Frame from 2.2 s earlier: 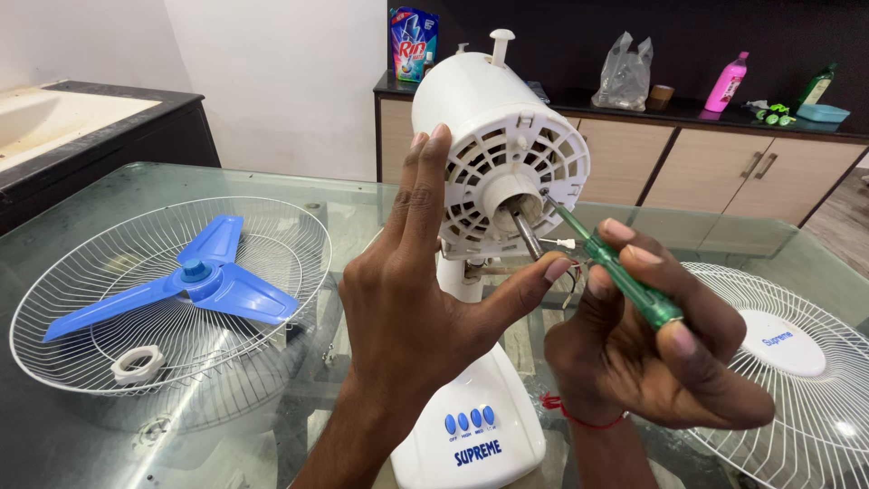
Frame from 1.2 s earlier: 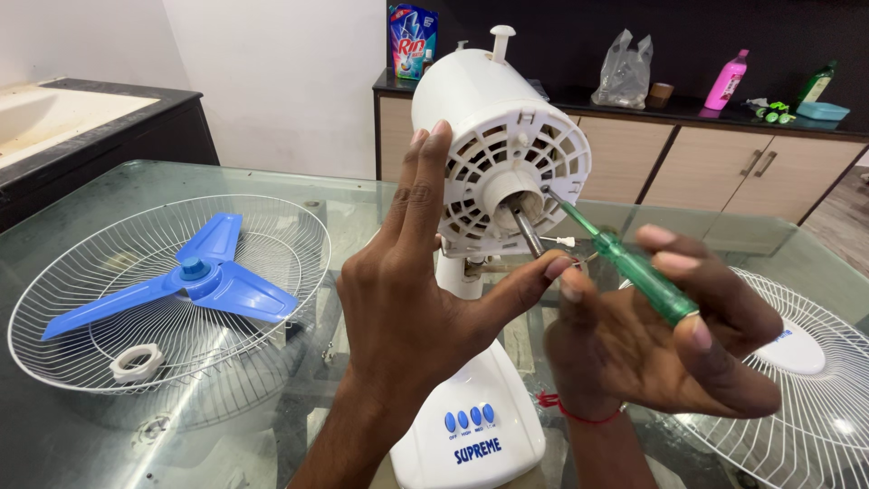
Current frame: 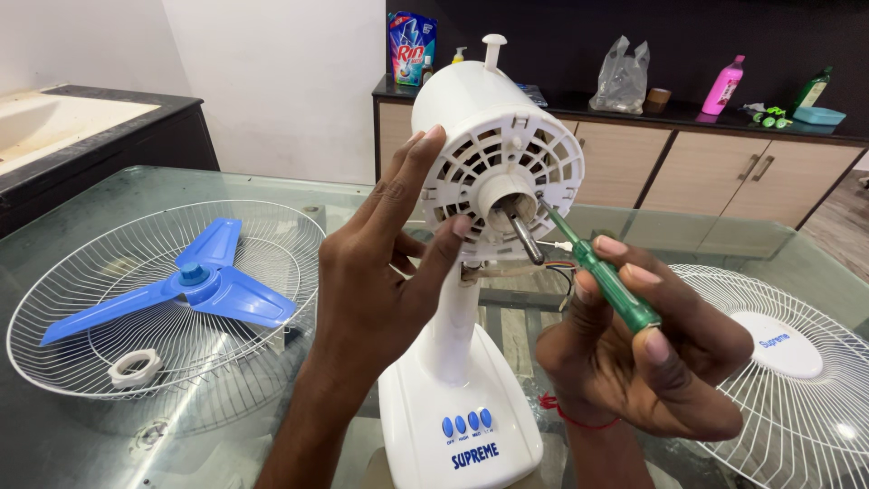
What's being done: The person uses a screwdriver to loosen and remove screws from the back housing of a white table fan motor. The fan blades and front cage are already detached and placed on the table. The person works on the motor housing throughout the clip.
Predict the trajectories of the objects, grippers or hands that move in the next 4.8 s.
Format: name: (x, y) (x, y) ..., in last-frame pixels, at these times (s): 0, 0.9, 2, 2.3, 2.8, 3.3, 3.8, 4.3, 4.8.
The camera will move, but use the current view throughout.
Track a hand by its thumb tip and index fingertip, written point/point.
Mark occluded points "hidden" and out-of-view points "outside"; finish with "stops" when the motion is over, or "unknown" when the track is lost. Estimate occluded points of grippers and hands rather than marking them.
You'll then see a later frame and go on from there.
green screwdriver: (599, 269) (606, 267) (591, 271) (613, 267) (618, 268) (616, 265) (604, 265) stops
left hand: (471, 222)/(432, 129) (464, 224)/(428, 131) (479, 231)/(403, 132) stops
right hand: (587, 279)/(662, 316) (593, 273)/(677, 318) (567, 270)/(653, 325) (597, 269)/(687, 324) (602, 264)/(691, 323) (609, 260)/(692, 313) (587, 255)/(655, 275) (563, 260)/(726, 308) (586, 256)/(715, 333)

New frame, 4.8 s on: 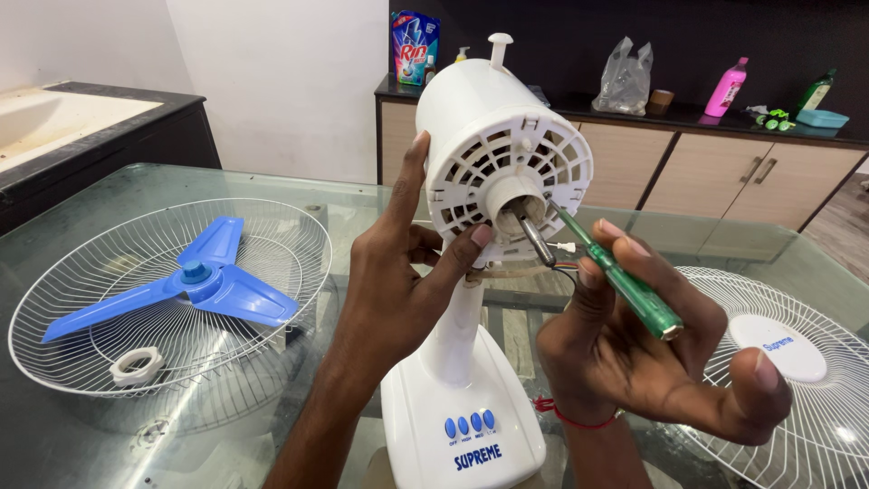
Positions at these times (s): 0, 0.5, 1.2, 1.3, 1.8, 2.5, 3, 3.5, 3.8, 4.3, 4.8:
green screwdriver: (615, 273) (630, 272) (608, 260) (598, 262) (586, 265) (575, 258) (594, 280) (646, 297) (649, 275) (675, 299) (588, 313)
small metal screw: (547, 196) (547, 196) (547, 196) (548, 194) (545, 197) (547, 200) (550, 199) (591, 214) (570, 222) (557, 271) (462, 283)
left hand: (483, 234)/(415, 135) (483, 234)/(415, 133) (483, 236)/(414, 137) (481, 236)/(414, 136) (482, 235)/(413, 136) (483, 239)/(416, 135) (487, 239)/(419, 136) (489, 240)/(420, 136) (490, 247)/(407, 131) (468, 292)/(439, 219) (448, 297)/(445, 259)
right hand: (596, 259)/(728, 337) (617, 260)/(733, 329) (546, 220)/(573, 200) (538, 215)/(564, 199) (536, 208)/(560, 197) (538, 201)/(566, 210) (547, 207)/(569, 197) (600, 218)/(617, 216) (579, 228)/(596, 222) (582, 265)/(569, 264) (504, 272)/(492, 285)

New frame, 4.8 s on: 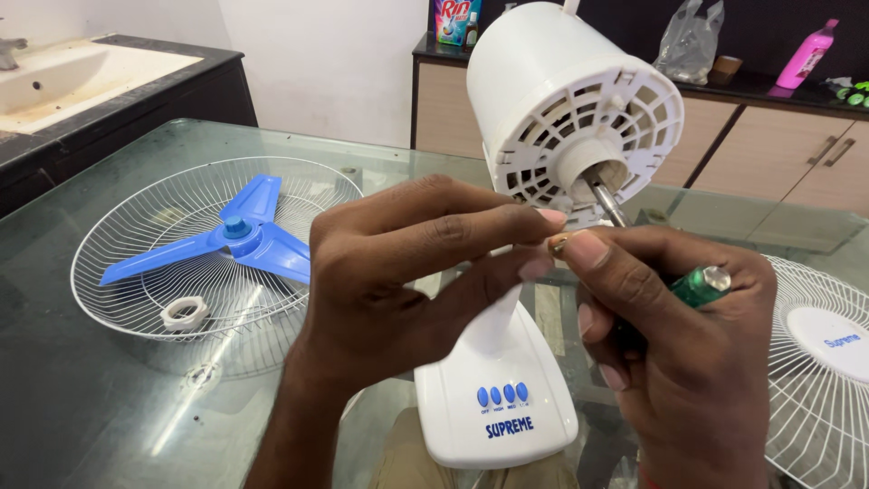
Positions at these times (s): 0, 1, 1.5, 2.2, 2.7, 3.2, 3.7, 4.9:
green screwdriver: (687, 291) (646, 305) (766, 311) (718, 320) (710, 318) (754, 276) (794, 238) (737, 187)
left hand: (538, 261)/(545, 217) (376, 268)/(381, 258) (375, 308)/(388, 303) (371, 316)/(379, 310) (375, 306)/(381, 295) (408, 210)/(399, 200) (478, 193)/(462, 174) (531, 218)/(506, 170)
right hand: (591, 240)/(571, 254) (558, 294)/(555, 277) (713, 325)/(694, 320) (624, 331)/(643, 339) (617, 321)/(636, 329) (805, 237)/(787, 298) outside/(837, 257) (764, 170)/(723, 139)

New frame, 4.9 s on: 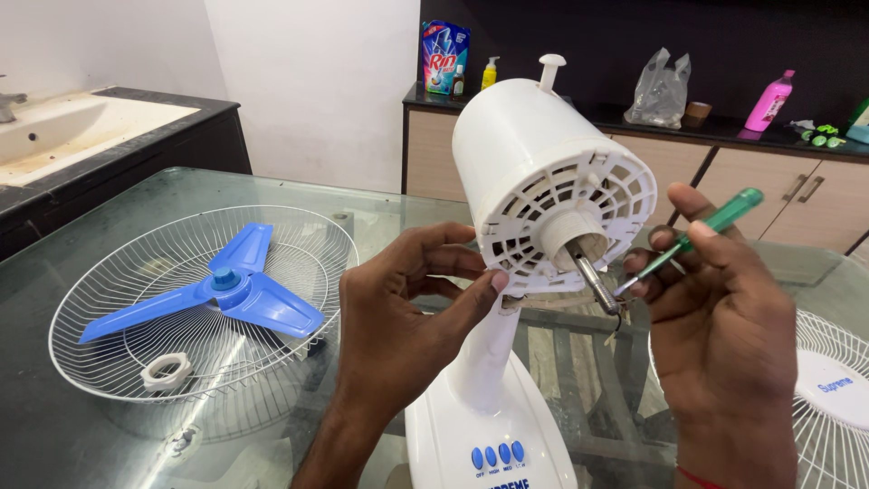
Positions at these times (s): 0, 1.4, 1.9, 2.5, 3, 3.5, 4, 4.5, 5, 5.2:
green screwdriver: (688, 242) (573, 367) (567, 361) (568, 365) (565, 363) (573, 361) (559, 360) (558, 360) (551, 364) (549, 362)
left hand: (497, 278)/(472, 232) (488, 291)/(476, 258) (485, 291)/(481, 262) (488, 291)/(478, 264) (492, 298)/(478, 277) (495, 294)/(482, 271) (490, 293)/(477, 267) (490, 293)/(483, 273) stops
right hand: (709, 228)/(673, 197) (536, 350)/(567, 330) (534, 342)/(567, 333) (530, 344)/(569, 334) (526, 337)/(563, 331) (536, 341)/(567, 330) (516, 335)/(550, 327) (511, 334)/(546, 321) (507, 325)/(534, 322) (502, 321)/(533, 323)

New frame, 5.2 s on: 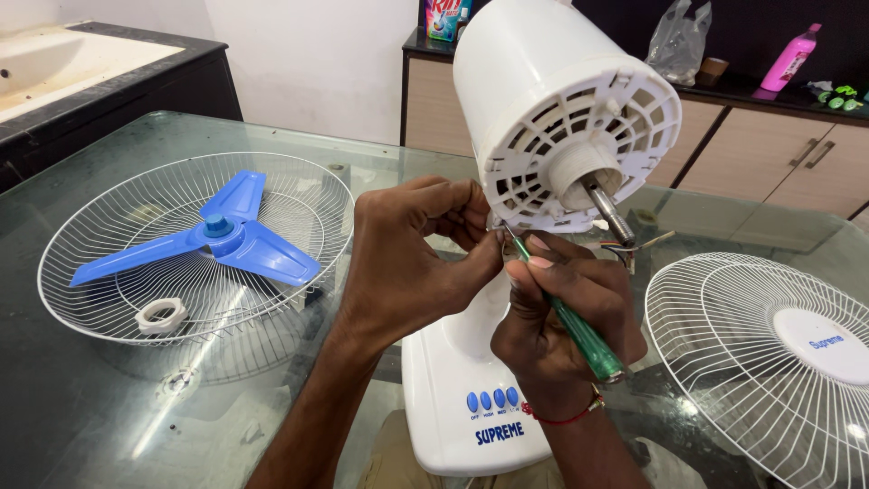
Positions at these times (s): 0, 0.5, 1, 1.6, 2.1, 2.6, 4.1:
green screwdriver: (561, 304) (563, 305) (556, 302) (579, 336) (574, 306) (533, 316) (523, 312)
left hand: (500, 234)/(496, 212) (496, 239)/(496, 216) (497, 231)/(490, 208) (481, 306)/(497, 269) (501, 224)/(494, 199) (495, 223)/(490, 198) (494, 234)/(494, 219)
right hand: (514, 262)/(547, 264) (514, 266)/(550, 266) (510, 266)/(545, 262) (519, 290)/(563, 282) (530, 272)/(565, 266) (490, 280)/(536, 301) (489, 317)/(496, 284)

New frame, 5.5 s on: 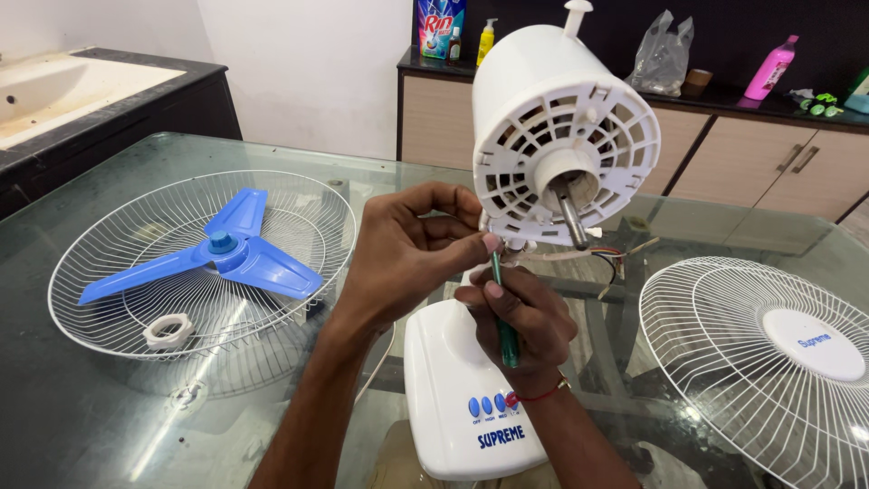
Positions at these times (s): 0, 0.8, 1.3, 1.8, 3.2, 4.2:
left hand: (490, 241)/(484, 213) (480, 224)/(479, 204) (489, 227)/(491, 209) (495, 233)/(495, 214) (506, 245)/(472, 222) (539, 248)/(478, 224)
right hand: (459, 294)/(486, 286) (505, 298)/(494, 280) (499, 297)/(537, 306) (520, 288)/(555, 313) (506, 295)/(515, 314) (512, 306)/(520, 321)

